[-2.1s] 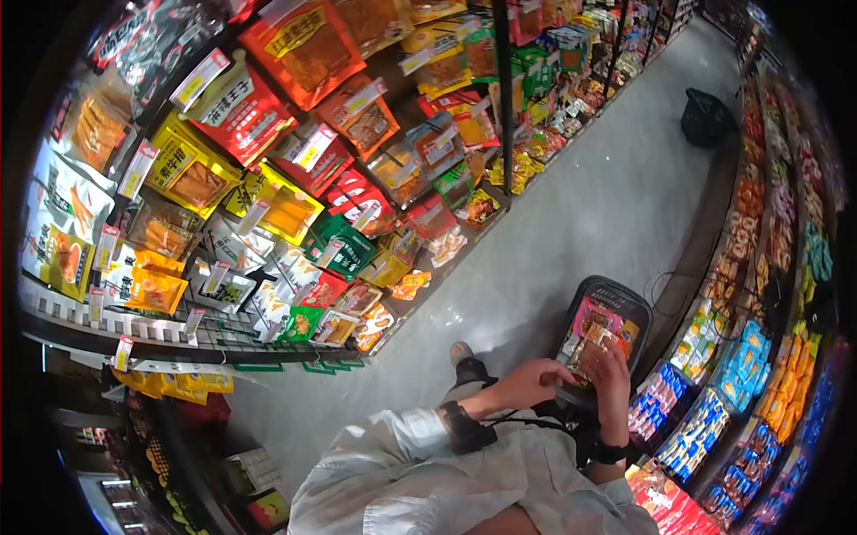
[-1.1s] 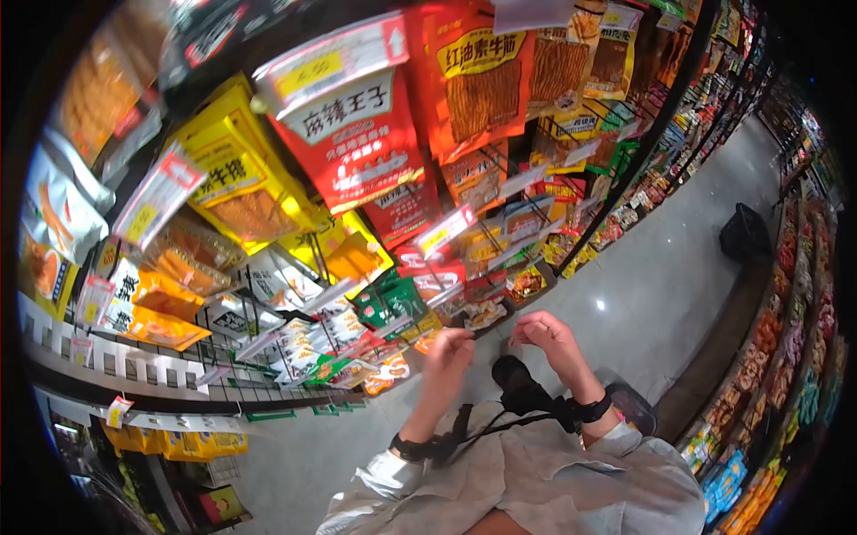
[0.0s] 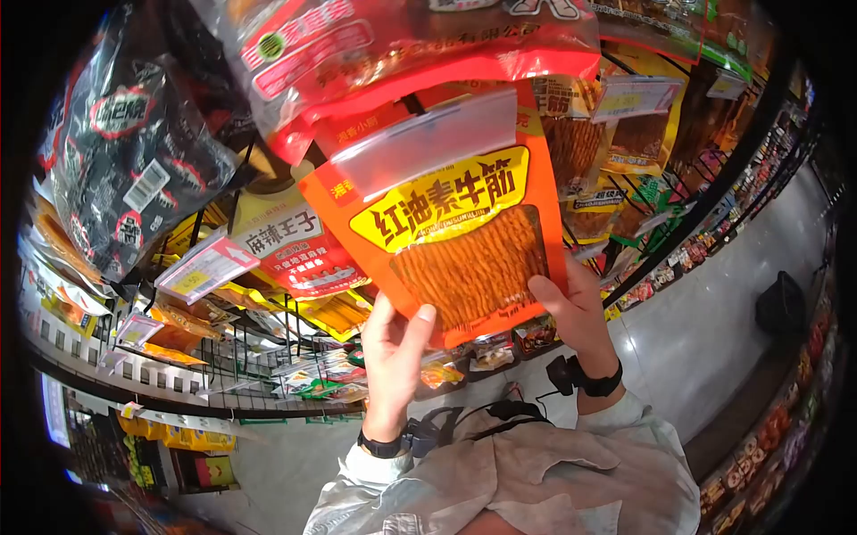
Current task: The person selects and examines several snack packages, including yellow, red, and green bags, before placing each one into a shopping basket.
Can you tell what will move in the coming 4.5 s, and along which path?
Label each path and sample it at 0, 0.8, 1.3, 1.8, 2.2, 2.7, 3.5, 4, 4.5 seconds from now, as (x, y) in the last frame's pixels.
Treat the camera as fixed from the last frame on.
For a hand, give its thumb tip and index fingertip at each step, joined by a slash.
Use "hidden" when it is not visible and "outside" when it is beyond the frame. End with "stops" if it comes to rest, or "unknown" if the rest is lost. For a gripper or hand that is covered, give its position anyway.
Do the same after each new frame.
orange-red spicy strip packet: (442, 234) (493, 451) outside outside outside outside outside outside outside
left hand: (428, 308)/(423, 286) (428, 477)/(442, 459) outside outside outside outside outside outside outside
right hand: (532, 280)/(524, 250) (495, 513)/(493, 498) outside outside outside outside outside outside outside

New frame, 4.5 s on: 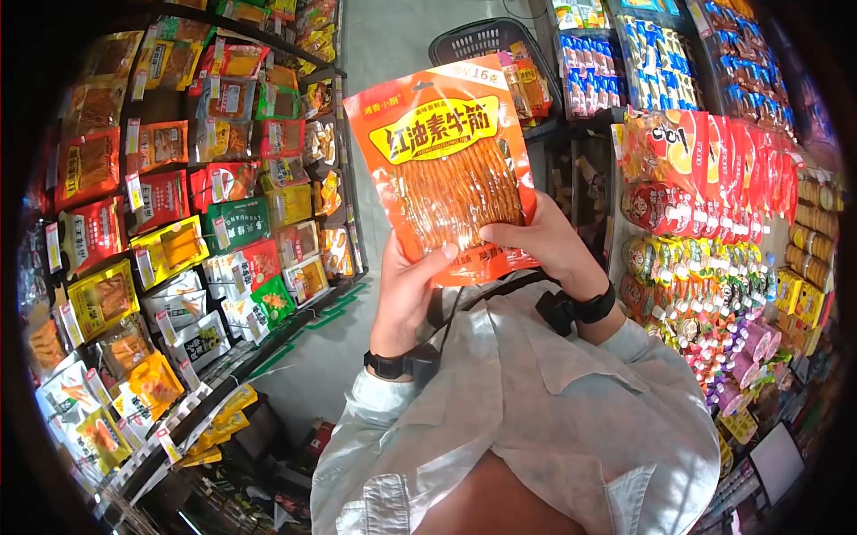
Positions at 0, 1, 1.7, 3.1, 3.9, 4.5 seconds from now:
orange-red spicy strip packet: (447, 171) (452, 135) (410, 101) (473, 64) (473, 64) hidden
left hand: (454, 248)/(436, 208) (296, 193)/(312, 184) (322, 135)/(317, 124) (400, 58)/(392, 48) (247, 217)/(242, 206) (143, 213)/(140, 210)
right hand: (485, 231)/(477, 205) (339, 176)/(345, 170) (328, 114)/(335, 94) outside (240, 146)/(239, 147) (136, 143)/(134, 145)

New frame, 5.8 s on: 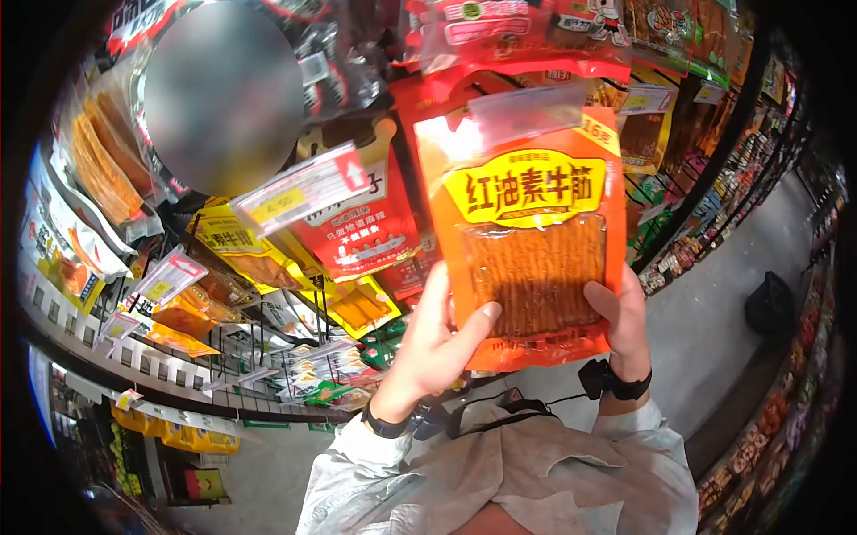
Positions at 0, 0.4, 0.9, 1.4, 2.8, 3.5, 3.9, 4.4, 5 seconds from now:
orange-red spicy strip packet: (528, 234) (531, 392) (543, 462) (577, 524) (511, 526) outside (512, 534) (486, 526) (529, 525)
left hand: (495, 309)/(482, 251) (470, 437)/(481, 399) (489, 495)/(495, 490) outside outside outside outside outside outside
right hand: (589, 284)/(578, 246) (536, 437)/(539, 412) (522, 514)/(529, 499) outside outside outside outside outside outside

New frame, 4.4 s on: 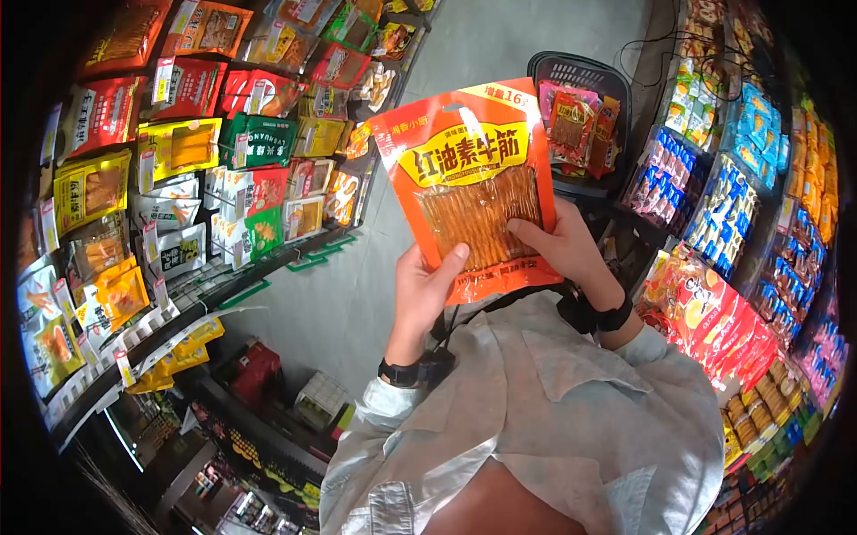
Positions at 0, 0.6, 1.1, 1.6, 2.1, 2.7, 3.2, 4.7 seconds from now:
orange-red spicy strip packet: (469, 191) (524, 162) (488, 136) (522, 135) (547, 119) (571, 132) stops
left hand: (465, 249)/(461, 231) (427, 184)/(436, 172) (407, 162)/(413, 134) (487, 127)/(478, 102) (602, 129)/(590, 96) (623, 145)/(617, 127) (518, 147)/(515, 137) (144, 210)/(142, 209)
right hand: (513, 226)/(509, 214) (484, 189)/(489, 168) (412, 196)/(445, 139) (582, 140)/(569, 130) (660, 136)/(659, 117) (657, 155)/(660, 133) (572, 128)/(565, 112) (124, 168)/(118, 158)

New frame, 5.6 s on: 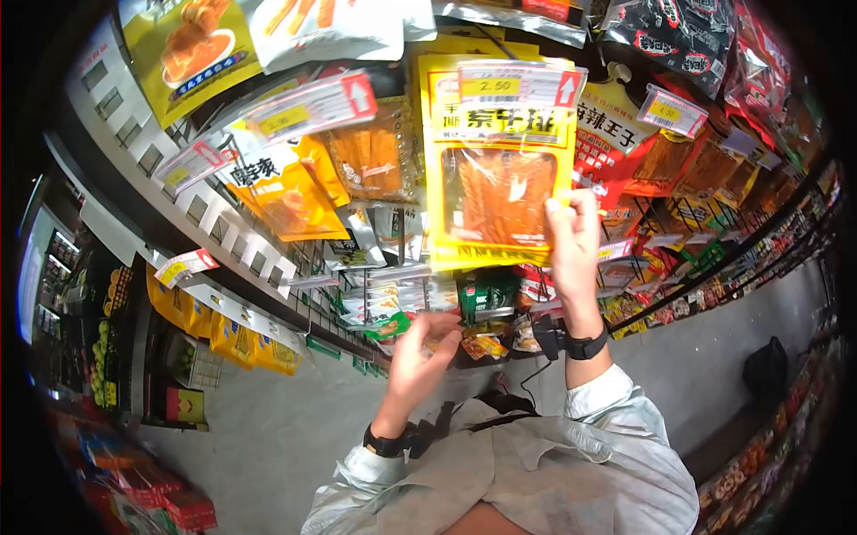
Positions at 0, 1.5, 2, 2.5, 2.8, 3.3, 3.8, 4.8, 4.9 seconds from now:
yellow vegetarian steak packet: (498, 167) (608, 495) (608, 516) outside outside outside outside (661, 522) (657, 524)
left hand: (456, 335)/(455, 319) (582, 522)/(582, 514) outside/(588, 531) outside outside outside outside outside/(634, 527) outside/(628, 516)
right hand: (549, 203)/(556, 204) (593, 527)/(596, 512) outside/(598, 526) outside outside outside outside (627, 534)/(637, 515) outside/(633, 517)

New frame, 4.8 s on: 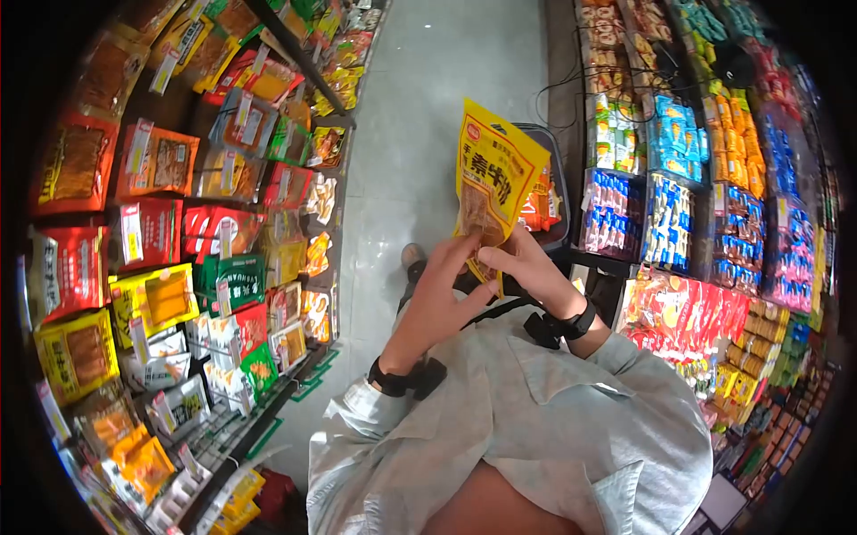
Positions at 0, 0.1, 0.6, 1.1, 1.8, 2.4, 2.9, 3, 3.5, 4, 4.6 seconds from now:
yellow vegetarian steak packet: (493, 190) (500, 196) (490, 236) (574, 198) (510, 204) (510, 204) (510, 204) (510, 204) hidden hidden hidden
clear black-edged packet of orange strips: (110, 420) (110, 420) (110, 420) (110, 420) (110, 420) (110, 420) (110, 420) (110, 420) (110, 420) (109, 420) (119, 459)
left hand: (493, 284)/(479, 235) (472, 276)/(461, 231) (463, 245)/(457, 239) (533, 206)/(536, 196) (560, 247)/(557, 237) (450, 325)/(454, 312) (317, 394)/(317, 383) (301, 403)/(298, 391) (130, 440)/(126, 448) (117, 416)/(122, 433) (132, 478)/(122, 468)
right hand: (480, 256)/(474, 212) (489, 249)/(474, 218) (520, 266)/(509, 263) (612, 225)/(594, 213) (602, 193)/(590, 186) (505, 250)/(500, 248) (326, 349)/(324, 348) (307, 354)/(307, 354) (214, 300)/(215, 301) (198, 260)/(199, 261) (196, 322)/(197, 322)

